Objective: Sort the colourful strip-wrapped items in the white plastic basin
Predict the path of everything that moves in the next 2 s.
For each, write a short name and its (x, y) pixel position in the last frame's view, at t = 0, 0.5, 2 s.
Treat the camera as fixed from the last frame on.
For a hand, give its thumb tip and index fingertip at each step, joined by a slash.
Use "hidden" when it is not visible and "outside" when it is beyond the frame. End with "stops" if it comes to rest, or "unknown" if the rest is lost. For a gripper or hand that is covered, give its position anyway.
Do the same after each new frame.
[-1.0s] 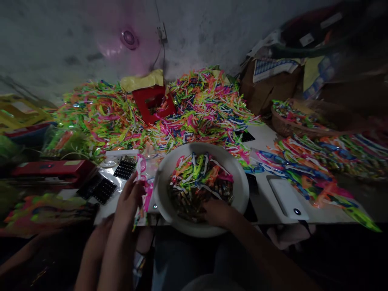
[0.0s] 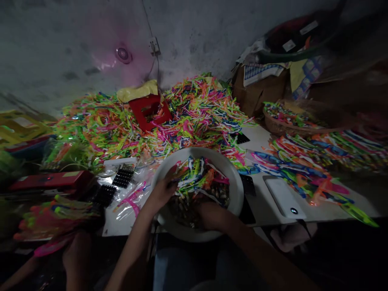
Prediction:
blue and white wrapped item: hidden (180, 194) (174, 189)
right hand: (202, 221)/(197, 216) (202, 186)/(200, 182) (198, 198)/(196, 196)

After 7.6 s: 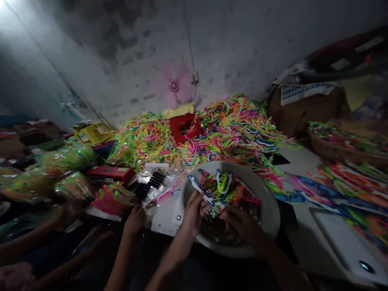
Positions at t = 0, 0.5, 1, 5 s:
blue and white wrapped item: (202, 192) (192, 189) (163, 193) hidden
left hand: (151, 208)/(147, 218) (198, 191)/(200, 185) (162, 198)/(161, 194) (216, 199)/(219, 198)
right hand: (223, 212)/(225, 223) (226, 208)/(224, 214) (223, 209)/(222, 216) (233, 215)/(230, 208)

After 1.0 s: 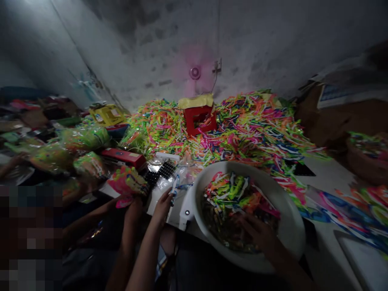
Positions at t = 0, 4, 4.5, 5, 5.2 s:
left hand: (173, 193)/(171, 188) (233, 206)/(234, 204) (240, 211)/(241, 206) (198, 215)/(199, 206) (222, 199)/(219, 196)
right hand: (240, 218)/(237, 224) (251, 227)/(247, 217) (250, 225)/(239, 219) (242, 227)/(245, 224) (245, 217)/(241, 213)

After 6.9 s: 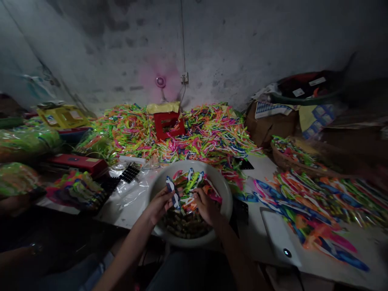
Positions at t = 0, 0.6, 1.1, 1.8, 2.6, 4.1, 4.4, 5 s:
blue and white wrapped item: (173, 194) (175, 191) (180, 196) (172, 192) (173, 192) (169, 191) (135, 191) (142, 189)
left hand: (176, 193)/(176, 185) (175, 188)/(177, 183) (175, 190)/(178, 188) (178, 191)/(178, 193) (178, 192)/(178, 192) (167, 186)/(170, 188) (134, 186)/(136, 188) (133, 190)/(134, 183)
right hand: (196, 194)/(193, 194) (189, 199)/(188, 202) (191, 201)/(192, 202) (189, 200)/(187, 200) (187, 205)/(186, 198) (188, 203)/(188, 202) (189, 221)/(191, 220) (193, 222)/(194, 220)

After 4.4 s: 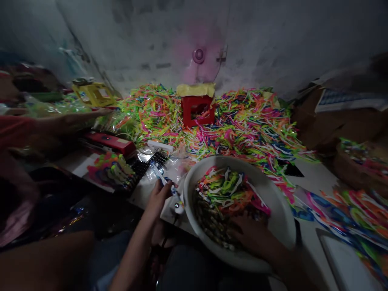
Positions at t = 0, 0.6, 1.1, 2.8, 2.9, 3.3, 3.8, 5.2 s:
left hand: (172, 182)/(172, 182) (170, 184)/(169, 176) (211, 215)/(220, 206) unknown

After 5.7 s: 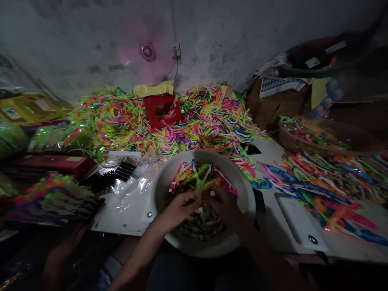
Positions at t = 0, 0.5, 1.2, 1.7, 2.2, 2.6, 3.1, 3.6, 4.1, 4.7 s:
lime green and white wrapped item: (199, 196) (173, 182) (176, 184) (175, 186) (162, 181) (137, 199) (136, 200) (136, 200) hidden hidden
orange wrapped item: hidden hidden hidden hidden hidden (207, 197) (207, 197) (207, 197) (190, 191) (200, 189)
left hand: (204, 203)/(207, 199) (186, 186)/(183, 177) (188, 189)/(187, 180) (142, 199)/(148, 201) (166, 180)/(168, 175) (142, 186)/(139, 179) (194, 205)/(188, 205) unknown
right hand: (202, 193)/(205, 196) (200, 198)/(197, 200) (200, 201)/(197, 200) (197, 203)/(194, 200) (196, 208)/(197, 205) (198, 234)/(202, 230) (205, 235)/(198, 234) (198, 243)/(191, 238) (205, 194)/(205, 188) (205, 204)/(205, 204)

